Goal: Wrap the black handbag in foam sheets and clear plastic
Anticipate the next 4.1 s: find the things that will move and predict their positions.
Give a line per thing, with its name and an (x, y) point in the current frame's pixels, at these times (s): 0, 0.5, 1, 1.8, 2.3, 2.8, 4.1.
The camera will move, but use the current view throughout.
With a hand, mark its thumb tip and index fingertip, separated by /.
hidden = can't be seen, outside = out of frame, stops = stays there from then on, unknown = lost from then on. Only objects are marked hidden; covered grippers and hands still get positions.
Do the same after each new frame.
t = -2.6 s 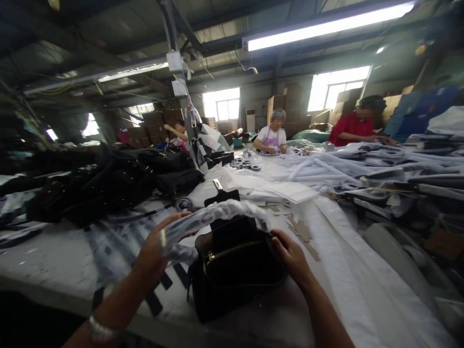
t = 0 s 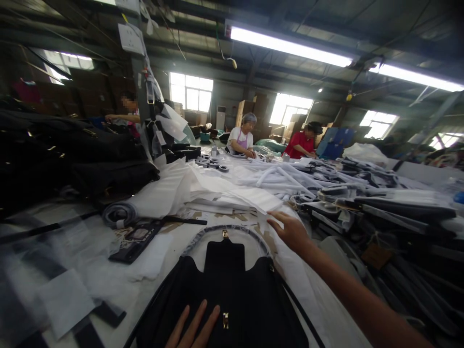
thin white foam sheet: (239, 190) (239, 192) (252, 230) (217, 316) (212, 314) (222, 314) (226, 313)
right hand: (269, 220)/(265, 215) (264, 192)/(267, 188) (268, 277)/(254, 279) outside/(215, 303) outside/(222, 301) outside/(222, 305) (241, 337)/(224, 330)

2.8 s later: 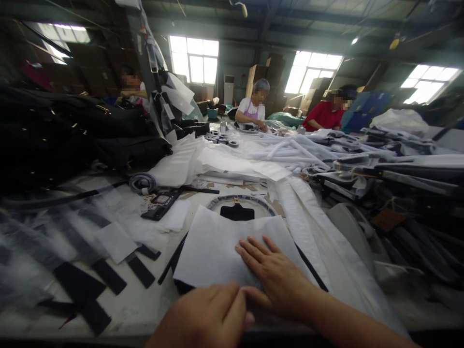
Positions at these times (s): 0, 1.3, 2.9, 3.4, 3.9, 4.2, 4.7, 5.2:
thin white foam sheet: (236, 252) (239, 253) hidden (238, 229) (238, 226) (238, 236) (238, 237) (236, 243)
right hand: (241, 294)/(235, 249) (251, 271)/(237, 265) unknown

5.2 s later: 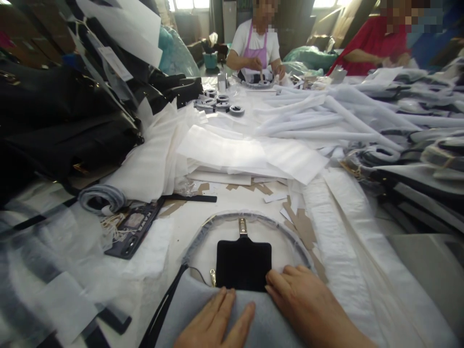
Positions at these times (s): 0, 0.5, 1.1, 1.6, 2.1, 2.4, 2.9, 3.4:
black handbag: (239, 319) (239, 319) (239, 319) (250, 315) (247, 325) (247, 322) (246, 327) (244, 324)
thin white foam sheet: (239, 321) outside outside outside stops
left hand: (236, 332)/(250, 308) outside/(256, 329) outside/(255, 336) outside/(256, 347) outside outside outside outside
right hand: (272, 281)/(273, 292) (273, 302)/(265, 280) (264, 346)/(253, 294) (240, 285)/(234, 260) outside outside outside outside

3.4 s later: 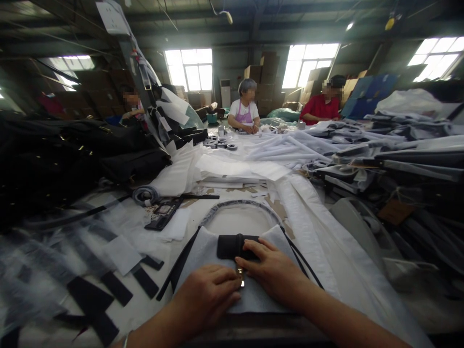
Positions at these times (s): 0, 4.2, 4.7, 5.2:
black handbag: (241, 276) (242, 257) stops
white foam strip pad: (243, 166) (221, 144) (214, 253) (241, 266)
right hand: (249, 271)/(235, 260) (225, 138)/(225, 142) (246, 250)/(225, 243) (254, 287)/(230, 267)

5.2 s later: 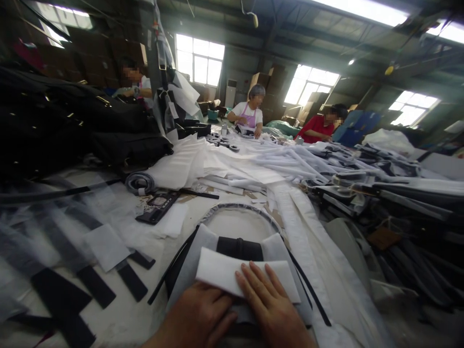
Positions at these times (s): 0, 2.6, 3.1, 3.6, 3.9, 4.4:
white foam tube: hidden (255, 156) (269, 171) (295, 344) outside hidden
right hand: (256, 299)/(237, 277) (254, 160)/(253, 154) (263, 183)/(259, 181) outside/(353, 321) outside outside/(252, 330)

